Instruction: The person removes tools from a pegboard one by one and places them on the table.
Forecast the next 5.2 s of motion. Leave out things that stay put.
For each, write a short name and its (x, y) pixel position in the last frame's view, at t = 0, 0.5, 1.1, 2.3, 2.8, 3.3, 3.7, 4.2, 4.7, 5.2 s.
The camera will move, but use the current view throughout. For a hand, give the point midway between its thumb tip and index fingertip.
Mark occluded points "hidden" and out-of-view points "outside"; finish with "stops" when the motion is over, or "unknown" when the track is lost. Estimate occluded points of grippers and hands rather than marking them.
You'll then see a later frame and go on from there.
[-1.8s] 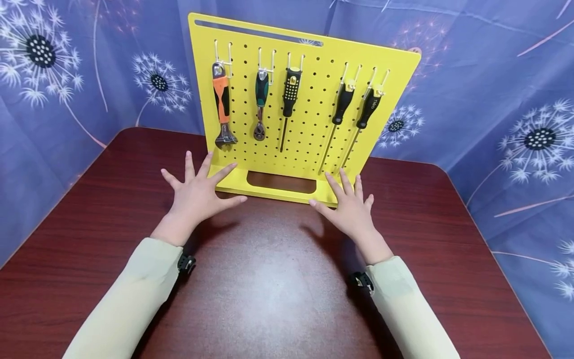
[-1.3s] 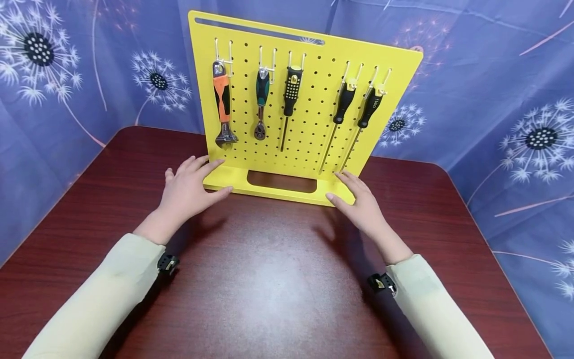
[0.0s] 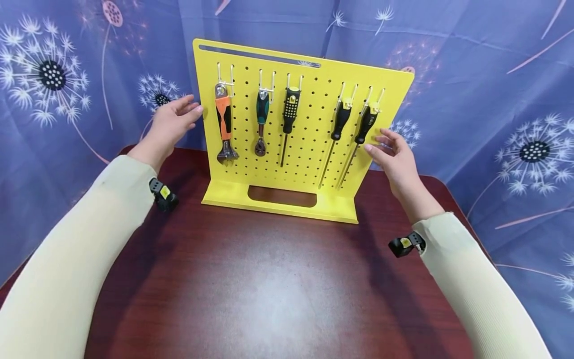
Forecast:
black and yellow flathead screwdriver: (360, 141) (360, 141) (360, 141) (358, 141) (360, 145) (362, 148) (364, 150) (368, 151) stops
left hand: (200, 99) (207, 100) (210, 100) stops

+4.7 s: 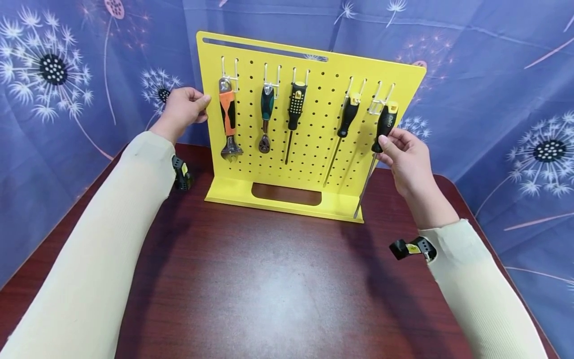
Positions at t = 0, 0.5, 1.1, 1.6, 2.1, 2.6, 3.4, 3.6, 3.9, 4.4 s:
black and yellow flathead screwdriver: (377, 150) (375, 153) (333, 182) (328, 195) (344, 202) (365, 208) (376, 205) stops
right hand: (385, 135) (383, 137) (341, 167) (331, 182) (347, 189) (368, 194) (378, 193) (379, 194) unknown

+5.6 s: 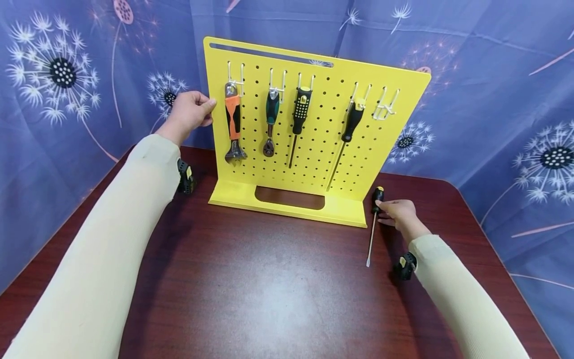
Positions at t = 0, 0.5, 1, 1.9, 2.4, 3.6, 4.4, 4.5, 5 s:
right hand: (380, 203) (381, 203) (387, 198) (400, 160) (377, 145) (354, 131) stops

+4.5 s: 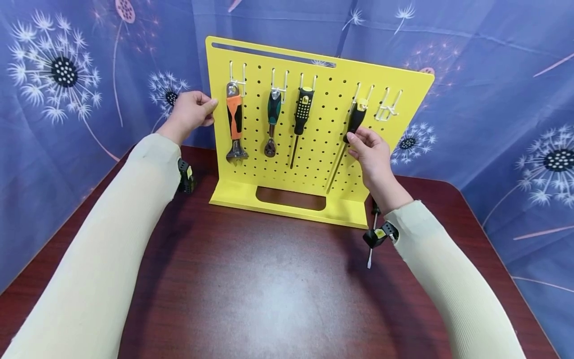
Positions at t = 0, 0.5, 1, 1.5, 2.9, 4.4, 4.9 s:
black and yellow flathead screwdriver: (347, 141) (347, 143) (348, 147) (349, 150) (355, 157) (390, 202) (393, 209)
right hand: (354, 132) (353, 134) (353, 136) (355, 138) (363, 145) (395, 193) (397, 200)

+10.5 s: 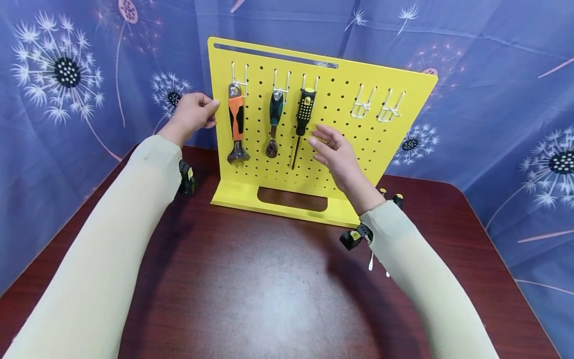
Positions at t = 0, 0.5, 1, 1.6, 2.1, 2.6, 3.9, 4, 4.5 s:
screwdriver with yellow-dotted black handle: (301, 128) (301, 128) (299, 127) (300, 127) (302, 130) (301, 135) (307, 148) (309, 152) (329, 166)
right hand: (317, 132) (310, 128) (306, 123) (304, 123) (302, 128) (302, 132) (308, 146) (311, 150) (332, 164)

